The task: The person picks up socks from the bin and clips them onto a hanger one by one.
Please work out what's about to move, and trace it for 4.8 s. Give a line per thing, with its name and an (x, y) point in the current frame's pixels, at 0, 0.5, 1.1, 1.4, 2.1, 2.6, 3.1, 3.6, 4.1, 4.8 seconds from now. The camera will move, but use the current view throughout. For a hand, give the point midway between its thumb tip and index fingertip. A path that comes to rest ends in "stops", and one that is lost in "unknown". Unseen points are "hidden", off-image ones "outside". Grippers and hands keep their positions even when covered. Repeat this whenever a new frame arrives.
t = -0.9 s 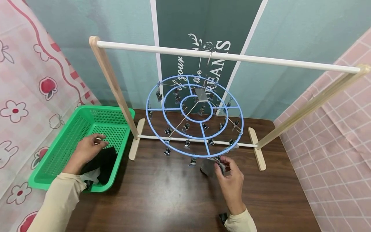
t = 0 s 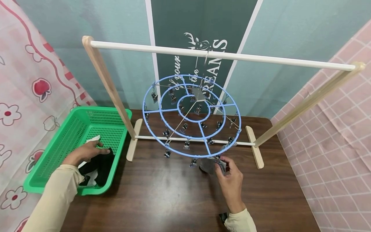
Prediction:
gray sock: (210, 165) (212, 166) (213, 166) (213, 165) (219, 164) (218, 161) (228, 157) stops
black sock: (101, 162) (104, 162) (104, 162) (104, 163) (106, 163) (105, 162) (104, 161) (105, 160) (109, 159) (113, 152)
left hand: (107, 149) (108, 154) (105, 159) (106, 160) (105, 163) (106, 164) (103, 153) (111, 153) (110, 153) (118, 148)
right hand: (223, 163) (225, 163) (227, 163) (228, 163) (231, 166) (225, 172) (209, 164) (207, 165) (208, 167) (211, 167)

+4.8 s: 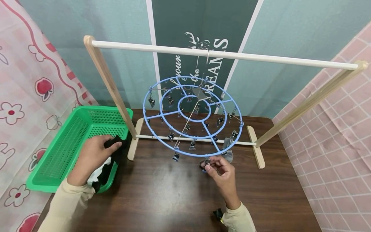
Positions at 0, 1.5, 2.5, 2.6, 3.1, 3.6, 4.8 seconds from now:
black sock: (113, 146) (160, 172) (167, 176) (169, 176) (178, 178) (182, 178) (188, 180)
left hand: (119, 147) (160, 167) (172, 171) (173, 171) (182, 172) (186, 171) (195, 172)

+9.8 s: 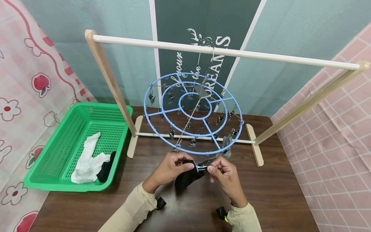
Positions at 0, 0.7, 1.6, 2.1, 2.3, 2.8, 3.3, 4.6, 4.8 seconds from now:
black sock: (187, 177) (186, 178) (187, 178) (189, 180) (190, 180) (191, 182) (190, 185) (188, 181) (189, 181)
left hand: (197, 167) (198, 166) (199, 169) (199, 172) (198, 172) (199, 173) (200, 177) (198, 170) (198, 171)

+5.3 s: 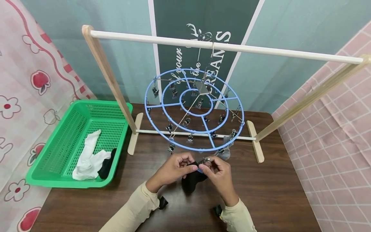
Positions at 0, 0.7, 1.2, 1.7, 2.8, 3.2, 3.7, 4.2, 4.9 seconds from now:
black sock: (192, 179) (196, 174) (202, 172) (206, 169) (222, 153) stops
left hand: (199, 170) (198, 170) (187, 172) (155, 160) (118, 142) (118, 142) (116, 145) (116, 152) (113, 148)
right hand: (206, 168) (212, 165) (217, 160) (224, 158) (223, 160) (210, 156) (203, 157) (201, 161) (202, 162)

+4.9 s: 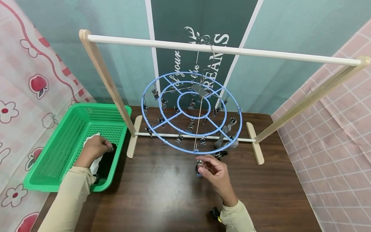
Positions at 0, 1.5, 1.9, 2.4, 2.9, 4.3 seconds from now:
black sock: (106, 162) (107, 151) (104, 148) (107, 140) (105, 144) (126, 163)
left hand: (112, 152) (108, 140) (106, 139) (98, 137) (102, 140) (136, 155)

